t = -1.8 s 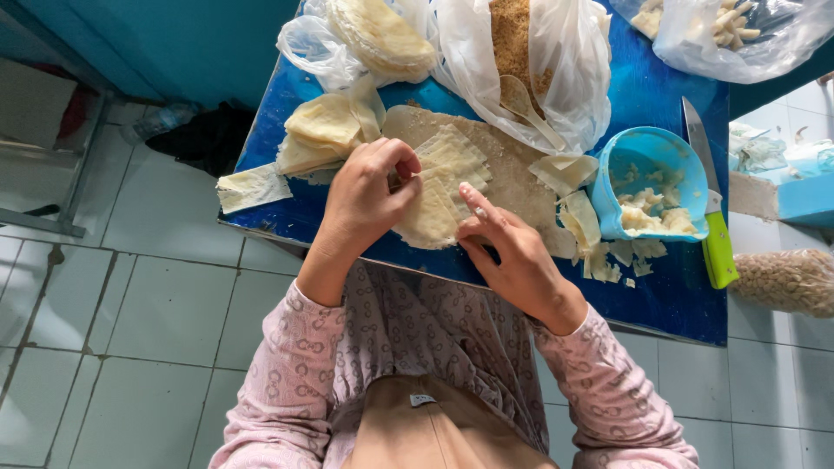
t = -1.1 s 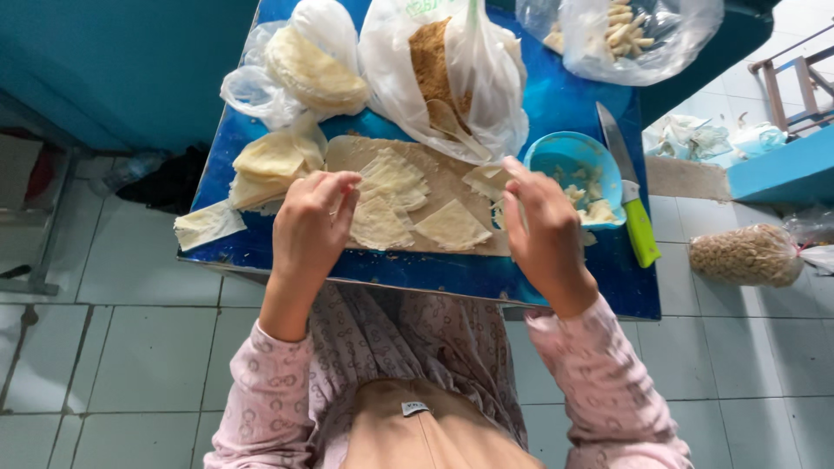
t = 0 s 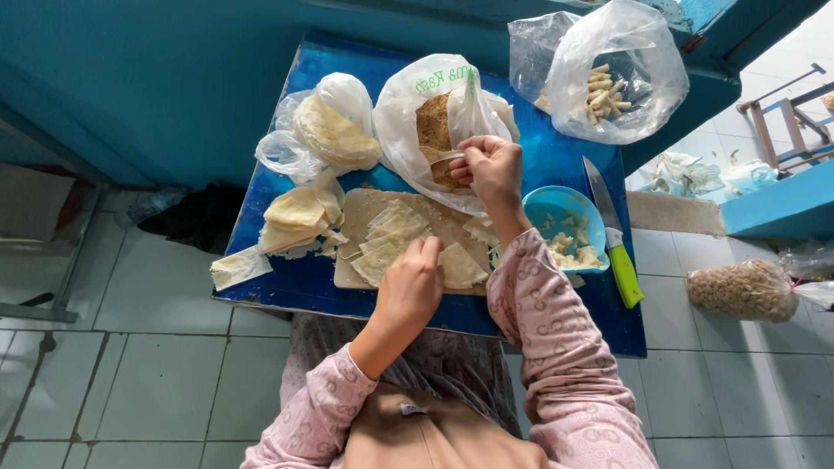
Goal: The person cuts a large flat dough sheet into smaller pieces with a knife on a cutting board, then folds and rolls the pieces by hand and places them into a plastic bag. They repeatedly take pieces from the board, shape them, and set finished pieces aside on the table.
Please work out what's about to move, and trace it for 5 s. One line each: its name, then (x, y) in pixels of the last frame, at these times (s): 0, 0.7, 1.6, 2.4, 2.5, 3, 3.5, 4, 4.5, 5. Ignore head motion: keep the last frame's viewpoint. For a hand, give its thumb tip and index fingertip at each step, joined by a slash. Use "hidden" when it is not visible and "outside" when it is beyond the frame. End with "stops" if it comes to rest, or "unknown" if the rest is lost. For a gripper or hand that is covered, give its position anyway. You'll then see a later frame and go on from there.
translucent plastic spoon: (444, 155) (444, 155) (452, 144) (485, 260) (485, 266) (481, 257) (444, 175) stops
left hand: (438, 270)/(438, 250) (434, 269)/(436, 250) (433, 268)/(436, 247) (432, 267)/(434, 244) (433, 265)/(434, 242) (444, 266)/(440, 242) (444, 267)/(442, 255) (448, 265)/(443, 251) (441, 274)/(445, 261) (449, 283)/(451, 263)
right hand: (468, 141)/(457, 142) (463, 139)/(452, 139) (490, 137)/(478, 135) (535, 257)/(522, 254) (528, 271)/(518, 266) (502, 286)/(501, 273) (482, 253)/(485, 244) (470, 262)/(475, 246) (466, 285)/(464, 267) (470, 276)/(467, 265)

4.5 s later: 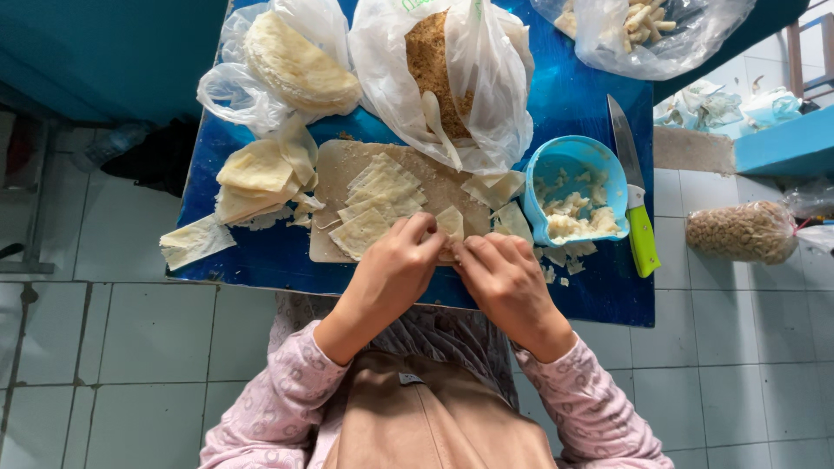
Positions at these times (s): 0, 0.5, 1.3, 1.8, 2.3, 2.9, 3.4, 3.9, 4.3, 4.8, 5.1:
left hand: (434, 255)/(439, 241) (443, 268)/(445, 245) (445, 239)/(439, 233) (444, 232)/(432, 228) (444, 240)/(446, 231) (445, 232)/(442, 223) (446, 235)/(454, 204) (433, 233)/(442, 219) (427, 264)/(433, 247) (429, 255)/(440, 227) (419, 240)/(418, 199)
right hand: (463, 268)/(461, 247) (468, 256)/(464, 245) (456, 249)/(456, 239) (460, 234)/(464, 227) (457, 239)/(459, 228) (452, 237)/(460, 222) (455, 233)/(463, 213) (456, 232)/(463, 204) (451, 256)/(460, 221) (458, 247)/(464, 214) (466, 235)/(470, 206)

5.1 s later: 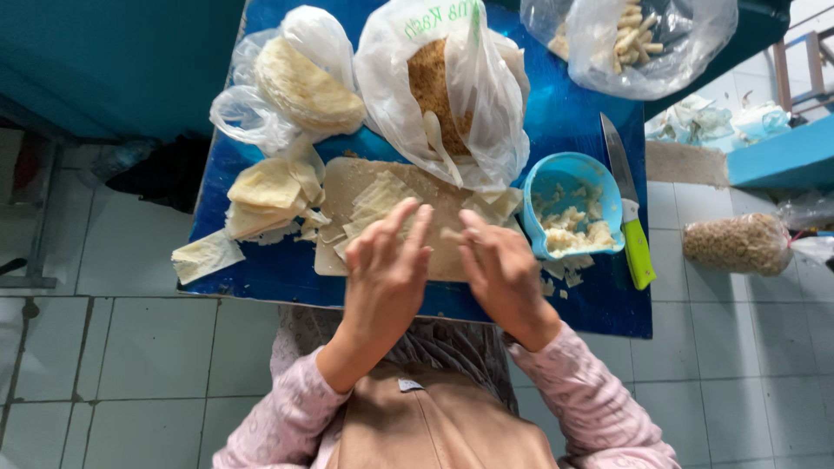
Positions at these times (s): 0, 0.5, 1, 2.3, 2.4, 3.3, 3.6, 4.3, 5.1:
translucent plastic spoon: (439, 145) (439, 145) (439, 145) (426, 142) (428, 140) (464, 117) (479, 155) (453, 266) (440, 140)
small pale dough wrapper piece: hidden (367, 254) (372, 250) (443, 258) (443, 258) (443, 258) (443, 258) (443, 258) (442, 247)
left hand: (423, 253)/(422, 214) (336, 222)/(336, 210) (354, 220)/(345, 217) (427, 250)/(429, 240) (428, 251)/(430, 235) (421, 254)/(420, 238) (418, 253)/(417, 237) (421, 254)/(419, 233) (434, 256)/(427, 251)
right hand: (468, 248)/(472, 221) (625, 58)/(657, 17) (404, 280)/(382, 256) (437, 167)/(422, 154) (431, 162)/(427, 148) (510, 109)/(494, 109) (531, 152)/(515, 154) (473, 303)/(464, 290) (463, 251)/(470, 247)

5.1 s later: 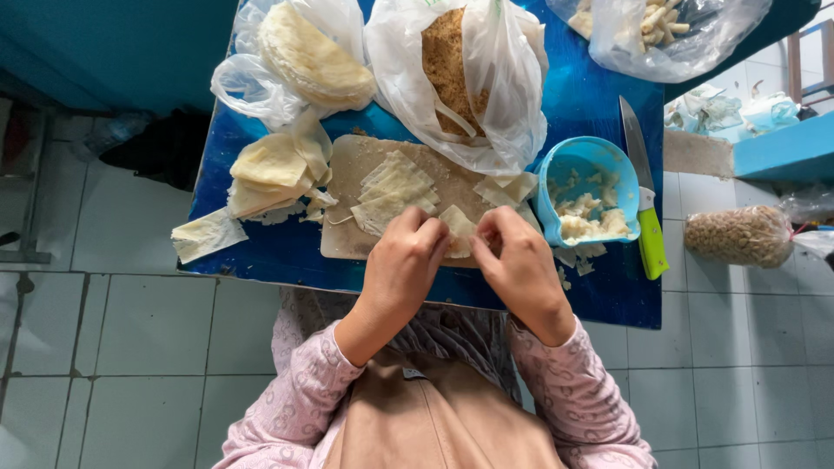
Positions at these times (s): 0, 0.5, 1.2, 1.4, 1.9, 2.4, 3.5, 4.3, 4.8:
small pale dough wrapper piece: (457, 232) (456, 237) (458, 227) (458, 226) (457, 223) (457, 229) (456, 232) (526, 179) outside
left hand: (447, 240)/(440, 235) (445, 240)/(449, 211) (445, 250)/(444, 239) (449, 234)/(446, 223) (450, 227)/(439, 226) (445, 239)/(443, 231) (439, 252)/(447, 218) (355, 230)/(323, 187) (370, 183)/(361, 182)
right hand: (477, 237)/(485, 233) (462, 239)/(471, 222) (471, 237)/(476, 234) (467, 240)/(468, 231) (466, 230)/(472, 227) (463, 239)/(462, 228) (466, 234)/(465, 222) (544, 202)/(549, 184) (493, 182)/(490, 174)

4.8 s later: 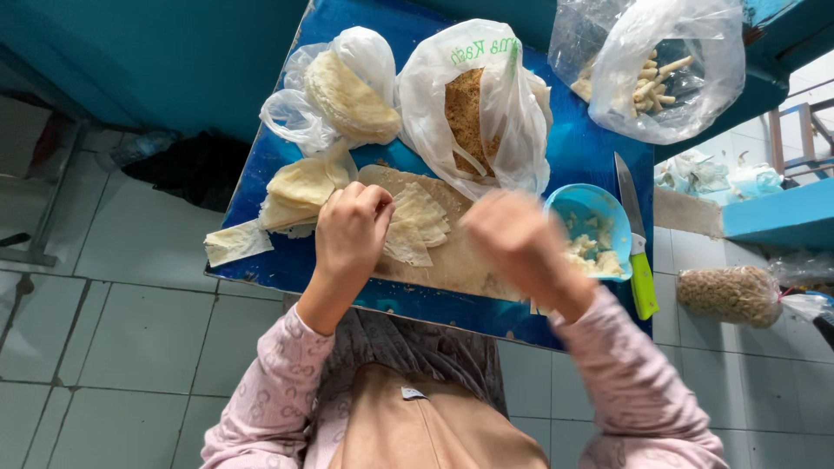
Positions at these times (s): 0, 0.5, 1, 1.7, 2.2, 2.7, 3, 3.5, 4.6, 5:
translucent plastic spoon: (469, 159) (469, 159) (465, 165) (473, 124) (490, 181) (481, 270) (478, 273) (476, 175) stops
small pale dough wrapper piece: (408, 245) (453, 253) (468, 257) (468, 257) (468, 257) (468, 257) (468, 257) (472, 255) (462, 249) (464, 247)
left hand: (394, 206)/(386, 204) (388, 207)/(383, 208) (451, 256)/(438, 250) (445, 255)/(444, 243) (436, 254)/(434, 245) (438, 258)/(436, 228) (442, 259)/(437, 224) (455, 262)/(451, 255) (447, 272)/(451, 259) (454, 262)/(450, 259)
right hand: (502, 214)/(500, 207) (501, 286)/(476, 247) (470, 171)/(485, 169) (507, 126)/(499, 126) (542, 195)/(533, 192) (513, 305)/(510, 291) (500, 320)/(498, 304) (490, 232)/(496, 219) (476, 279)/(470, 261) (469, 260)/(474, 257)

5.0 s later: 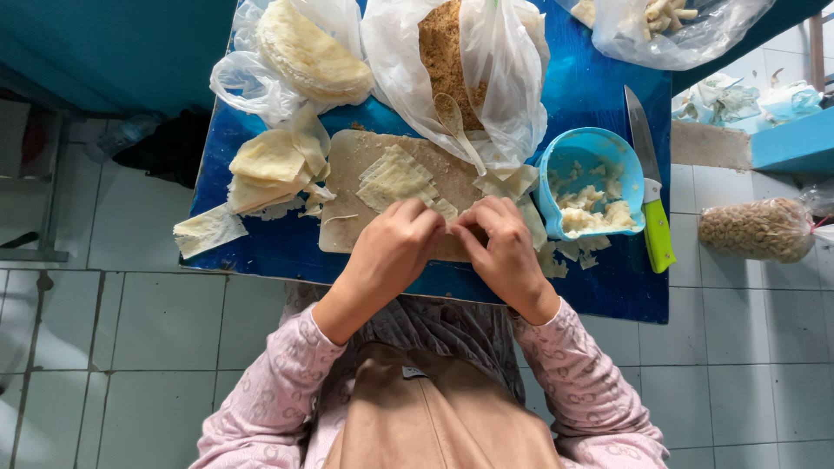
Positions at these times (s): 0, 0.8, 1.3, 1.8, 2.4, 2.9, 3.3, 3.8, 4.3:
small pale dough wrapper piece: (444, 218) (442, 232) (443, 227) (438, 230) (445, 241) (443, 235) (499, 185) hidden hidden
small pale dough wrapper piece: hidden hidden hidden hidden hidden hidden hidden (403, 191) (429, 224)
left hand: (439, 233)/(434, 231) (436, 241)/(426, 238) (429, 243)/(429, 234) (421, 227)/(421, 203) (425, 260)/(433, 234) (420, 249)/(432, 209) (375, 194)/(376, 170) (377, 154)/(370, 156) (373, 168)/(366, 168)
right hand: (457, 229)/(461, 226) (449, 242)/(458, 236) (451, 240)/(450, 233) (447, 239)/(443, 228) (459, 250)/(454, 231) (453, 245)/(450, 216) (506, 206)/(509, 194) (531, 134)/(534, 145) (468, 257)/(454, 238)

